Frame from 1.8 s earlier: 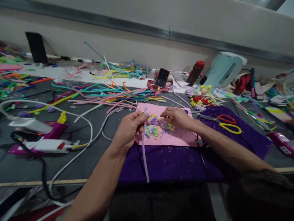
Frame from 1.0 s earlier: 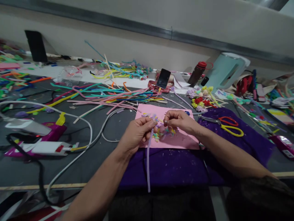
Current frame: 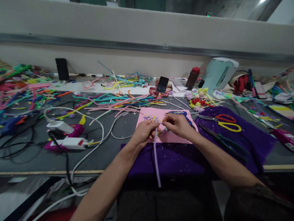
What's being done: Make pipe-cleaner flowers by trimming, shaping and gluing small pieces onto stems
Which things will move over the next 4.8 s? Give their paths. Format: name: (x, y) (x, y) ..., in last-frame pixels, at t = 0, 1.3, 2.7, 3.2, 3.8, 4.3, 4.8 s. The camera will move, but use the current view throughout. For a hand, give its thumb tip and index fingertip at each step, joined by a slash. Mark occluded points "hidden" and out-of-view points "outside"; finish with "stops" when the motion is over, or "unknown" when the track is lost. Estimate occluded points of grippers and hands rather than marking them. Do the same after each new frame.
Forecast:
blue hot glue gun: (182, 114) (182, 114) (182, 114) (183, 112) (193, 102) (191, 110) (183, 114)
left hand: (160, 122)/(159, 129) (164, 126)/(160, 131) (163, 124)/(159, 129) (164, 125)/(159, 128) (163, 125)/(158, 129) (156, 120)/(153, 124) (155, 119)/(154, 124)
right hand: (166, 123)/(165, 125) (165, 127)/(165, 128) (190, 111)/(191, 115) (186, 117)/(188, 120) (198, 106)/(192, 109) (188, 119)/(185, 113) (181, 128)/(178, 116)

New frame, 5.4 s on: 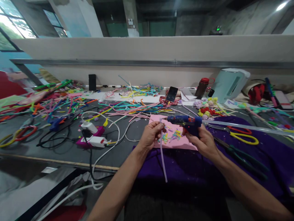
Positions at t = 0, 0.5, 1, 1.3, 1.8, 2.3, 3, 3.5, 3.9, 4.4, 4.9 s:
long lavender pipe-cleaner stem: (161, 151) (161, 151) (161, 151) (161, 151) (162, 150) (163, 150) (162, 153) (155, 156) (151, 157) stops
left hand: (164, 124)/(163, 128) (164, 124)/(163, 128) (164, 124)/(164, 128) (164, 124)/(163, 128) (166, 125)/(164, 130) (169, 127)/(167, 130) (172, 129)/(171, 133) (174, 133)/(175, 137) (175, 136)/(176, 140) (175, 137)/(175, 143) (175, 138)/(173, 144)
right hand: (188, 134)/(185, 131) (188, 134)/(185, 130) (186, 135)/(185, 130) (186, 135)/(185, 130) (192, 123)/(191, 119) (190, 121)/(191, 118) (174, 129)/(173, 130) (182, 127)/(181, 128) (181, 132)/(181, 132) (181, 133)/(180, 135) (180, 135)/(180, 136)

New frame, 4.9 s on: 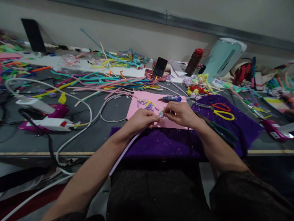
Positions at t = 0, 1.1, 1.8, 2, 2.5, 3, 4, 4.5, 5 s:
long lavender pipe-cleaner stem: (130, 142) (139, 139) (144, 137) (143, 137) (141, 139) (145, 137) (144, 138) (144, 137) (147, 136)
left hand: (160, 118)/(158, 125) (159, 110)/(160, 116) (160, 110)/(160, 115) (160, 110)/(161, 115) (160, 110)/(160, 115) (159, 111)/(154, 116) (162, 116)/(157, 120) (160, 112)/(155, 117) (155, 108)/(150, 112)
right hand: (166, 114)/(165, 116) (172, 105)/(165, 102) (166, 108)/(160, 104) (165, 108)/(159, 105) (167, 106)/(160, 101) (164, 108)/(163, 108) (163, 111)/(159, 107) (167, 106)/(163, 100) (150, 122)/(152, 124)

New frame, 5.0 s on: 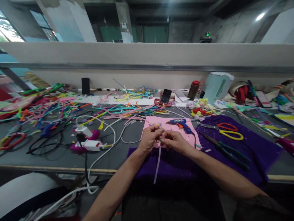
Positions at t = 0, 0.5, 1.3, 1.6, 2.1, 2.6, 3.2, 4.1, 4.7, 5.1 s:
long lavender pipe-cleaner stem: (159, 153) (167, 153) (166, 148) (164, 148) (161, 146) (160, 145) (161, 145) (161, 146) (161, 146) (158, 143)
blue hot glue gun: (182, 124) (182, 124) (182, 120) (184, 114) (187, 110) (185, 113) (180, 121) (180, 122) (179, 122) (186, 115)
left hand: (164, 130)/(161, 133) (166, 131)/(165, 133) (165, 131)/(166, 130) (164, 130)/(165, 129) (160, 126)/(161, 126) (158, 125)/(159, 125) (157, 126)/(159, 126) (158, 126)/(160, 126) (158, 126)/(159, 126) (156, 124)/(157, 124)
right hand: (161, 141)/(163, 143) (165, 142)/(168, 144) (186, 123)/(188, 126) (187, 118)/(187, 120) (187, 117)/(183, 114) (183, 126)/(180, 121) (179, 130)/(177, 128) (179, 130)/(177, 128) (179, 130)/(177, 129) (185, 121)/(184, 123)

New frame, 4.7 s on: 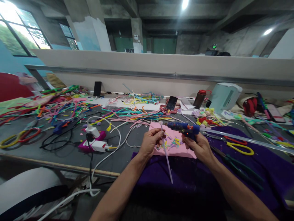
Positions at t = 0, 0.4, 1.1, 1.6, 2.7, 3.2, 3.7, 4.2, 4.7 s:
long lavender pipe-cleaner stem: (166, 152) (164, 149) (166, 150) (164, 154) (164, 154) (164, 154) (153, 146) stops
blue hot glue gun: (187, 130) (193, 122) (187, 129) stops
left hand: (164, 132)/(165, 132) (162, 130)/(163, 129) (167, 132)/(167, 132) (170, 135)/(170, 136) (170, 136)/(170, 136) (169, 135)/(169, 136) (156, 128)/(157, 128) stops
right hand: (185, 138)/(184, 137) (192, 129)/(191, 131) (189, 131)/(191, 130) (183, 140)/(179, 140) (188, 138)/(185, 138) (185, 136)/(184, 137) (179, 140)/(178, 141) (172, 140)/(170, 140) (175, 134)/(173, 133)

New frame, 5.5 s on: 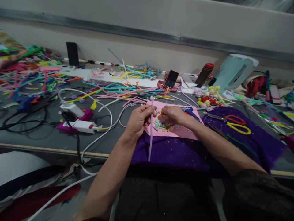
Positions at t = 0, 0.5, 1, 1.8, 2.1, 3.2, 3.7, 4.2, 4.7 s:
long lavender pipe-cleaner stem: (152, 129) (151, 129) (151, 128) (152, 128) (150, 122) (149, 124) stops
right hand: (162, 117)/(163, 115) (162, 122)/(160, 122) (166, 114)/(163, 112) (168, 108)/(165, 110) (172, 114)/(170, 116) (161, 113)/(158, 111) (166, 111)/(166, 113) (166, 113)/(166, 115) (171, 113)/(170, 114)

